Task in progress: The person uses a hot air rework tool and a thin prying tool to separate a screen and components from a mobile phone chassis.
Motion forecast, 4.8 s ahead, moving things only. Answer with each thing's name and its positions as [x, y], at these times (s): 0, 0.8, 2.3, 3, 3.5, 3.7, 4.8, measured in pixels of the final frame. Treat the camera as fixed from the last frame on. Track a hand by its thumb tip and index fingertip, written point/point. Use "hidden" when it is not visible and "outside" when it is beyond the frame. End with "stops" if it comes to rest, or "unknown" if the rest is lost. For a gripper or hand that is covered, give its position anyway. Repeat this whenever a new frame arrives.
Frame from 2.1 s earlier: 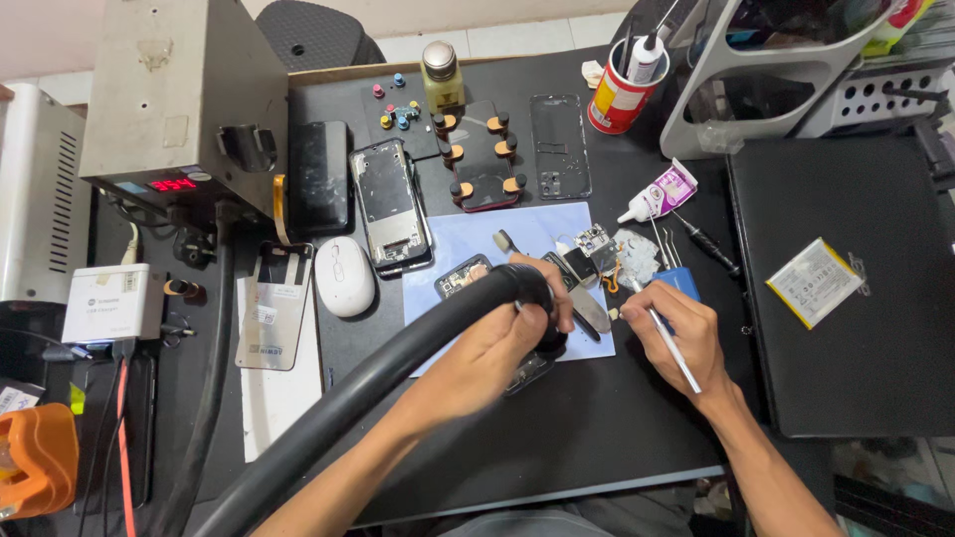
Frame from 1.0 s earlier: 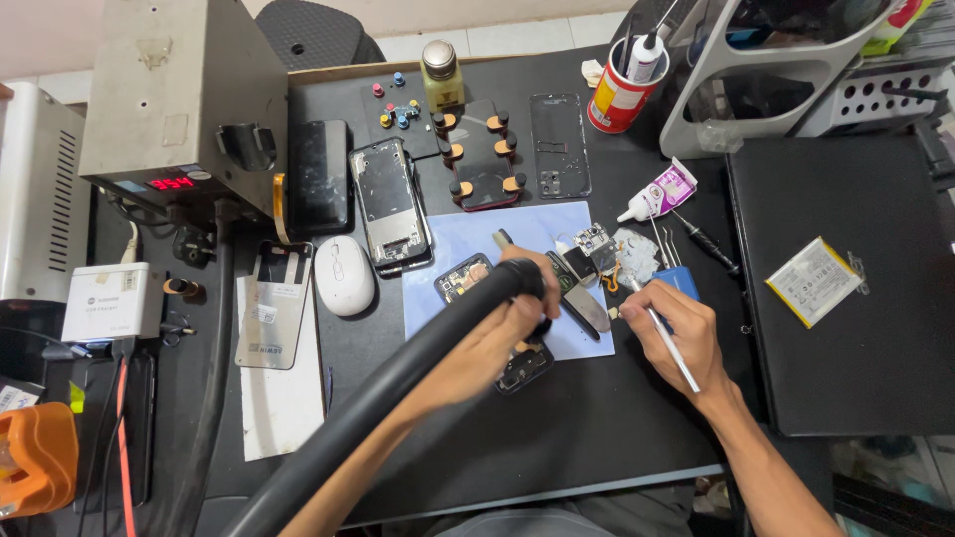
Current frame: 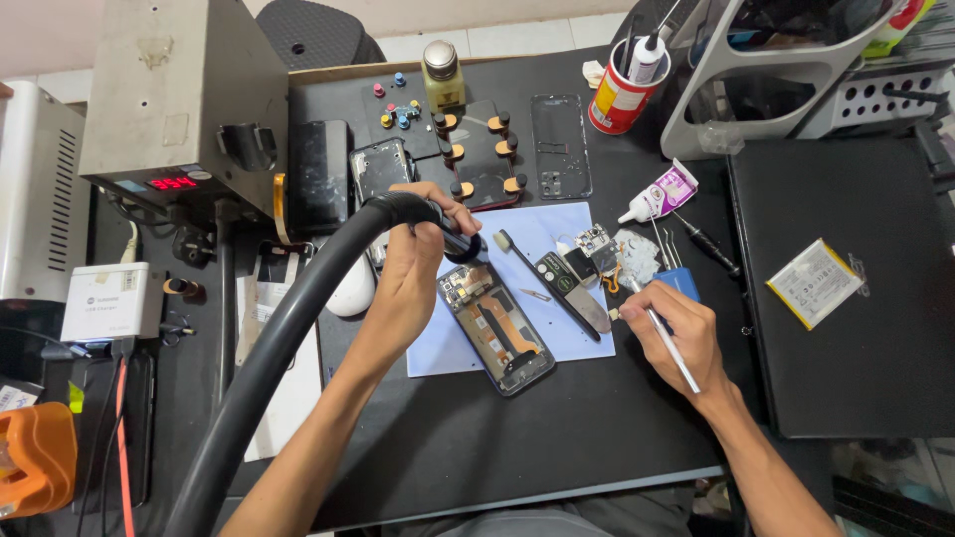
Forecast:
black hot air handpiece with hose: [442, 225] [516, 279] [482, 251] [457, 236] [515, 279] [537, 297] [535, 316]
thin silver prying knife: [668, 343] [669, 341] [667, 341] [667, 341] [667, 342] [667, 341] [622, 348]
left hand: [428, 224]/[449, 207] [519, 284]/[541, 277] [470, 245]/[492, 237] [441, 234]/[467, 219] [528, 285]/[541, 283] [554, 305]/[564, 307] [443, 310]/[507, 285]
right hand: [624, 306]/[630, 309] [624, 305]/[630, 308] [621, 306]/[629, 308] [622, 307]/[629, 309] [624, 305]/[628, 310] [623, 306]/[630, 309] [631, 307]/[575, 333]

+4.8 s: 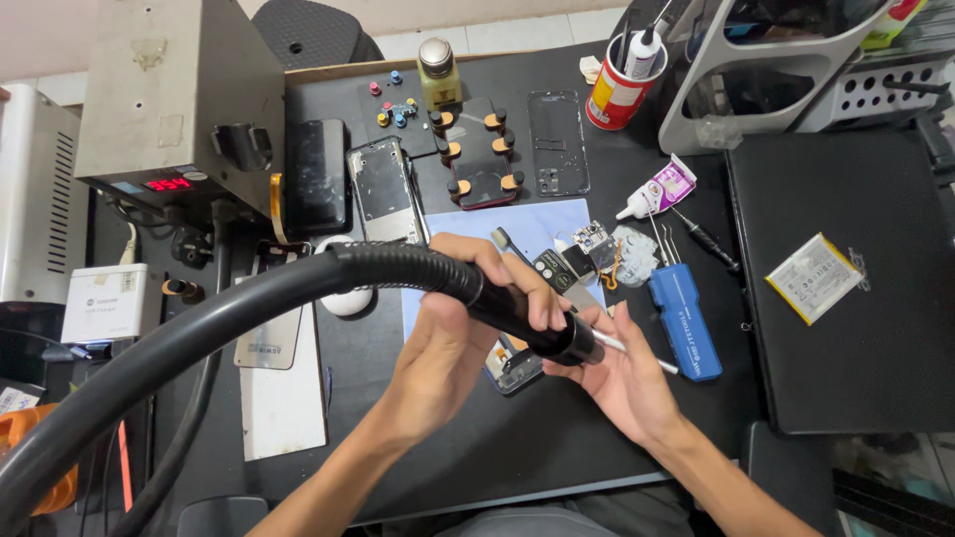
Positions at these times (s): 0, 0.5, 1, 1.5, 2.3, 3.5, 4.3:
black hot air handpiece with hose: [530, 315] [538, 303] [534, 302] [487, 261] [454, 223] [251, 133] [251, 133]
thin silver prying knife: [619, 346] [691, 309] [710, 317] [711, 322] [708, 323] [666, 344] [603, 413]
open phone chassis with orange flex cable: [507, 355] [507, 355] [507, 355] [507, 355] [507, 355] [507, 355] [493, 252]
left hand: [435, 310]/[500, 284] [543, 320]/[562, 316] [537, 325]/[559, 296] [493, 271]/[512, 259] [470, 279]/[489, 246] [238, 270]/[271, 240] [512, 357]/[469, 263]
right hand: [628, 305]/[572, 331] [703, 275]/[657, 288] [713, 274]/[672, 284] [710, 276]/[671, 286] [708, 279]/[670, 289] [662, 299]/[618, 309] [576, 393]/[581, 378]

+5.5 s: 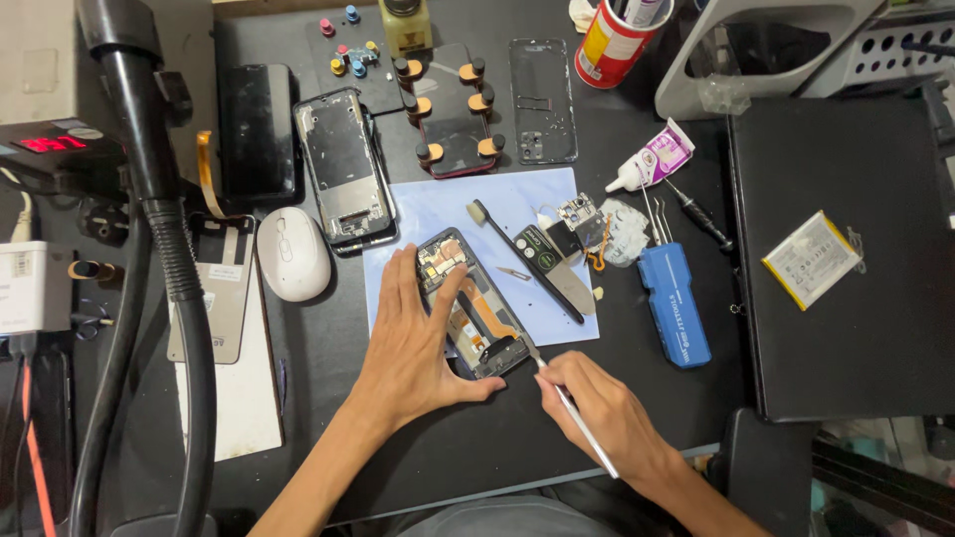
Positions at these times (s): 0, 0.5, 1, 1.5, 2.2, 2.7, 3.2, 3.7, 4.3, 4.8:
thin silver prying knife: [575, 413] [572, 402] [564, 393] [565, 395] [571, 397] [581, 439] [570, 407] [565, 400] stops
right hand: [542, 389]/[554, 378] [537, 375]/[550, 366] [532, 372]/[544, 361] [534, 373]/[544, 362] [539, 375]/[548, 362] [554, 409]/[568, 402] [544, 389]/[550, 373] [540, 383]/[547, 369] stops

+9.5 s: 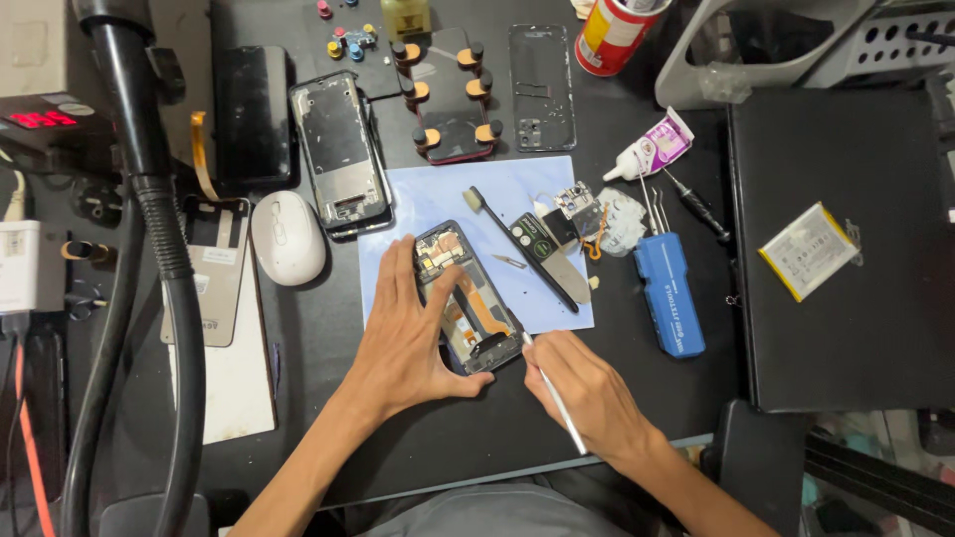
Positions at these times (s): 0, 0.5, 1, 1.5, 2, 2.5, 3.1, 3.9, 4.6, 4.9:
thin silver prying knife: [552, 389] [543, 374] [543, 374] [556, 385] [544, 377] stops
right hand: [532, 370]/[536, 358] [524, 357]/[527, 344] [519, 353]/[523, 340] [528, 364]/[538, 356] [521, 360]/[529, 351] stops

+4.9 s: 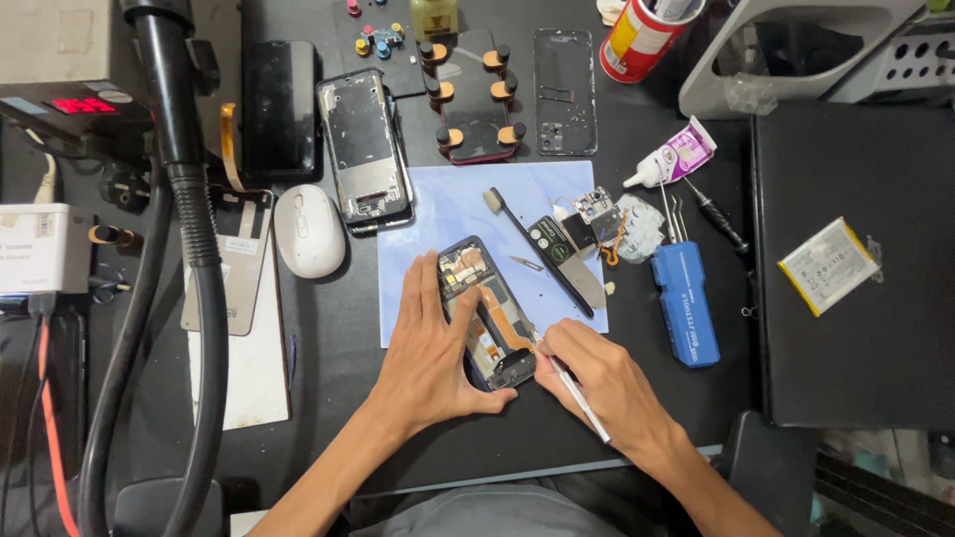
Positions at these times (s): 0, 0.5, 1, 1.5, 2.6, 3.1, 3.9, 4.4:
thin silver prying knife: [569, 382] [562, 380] [560, 380] [556, 371] [553, 369] [551, 358] [546, 351] [545, 351]
right hand: [540, 367]/[552, 356] [539, 359]/[550, 352] [534, 356]/[544, 347] [534, 351]/[543, 344] [524, 345]/[534, 336] [524, 343]/[536, 334] [521, 336]/[532, 329] [518, 331]/[529, 323]

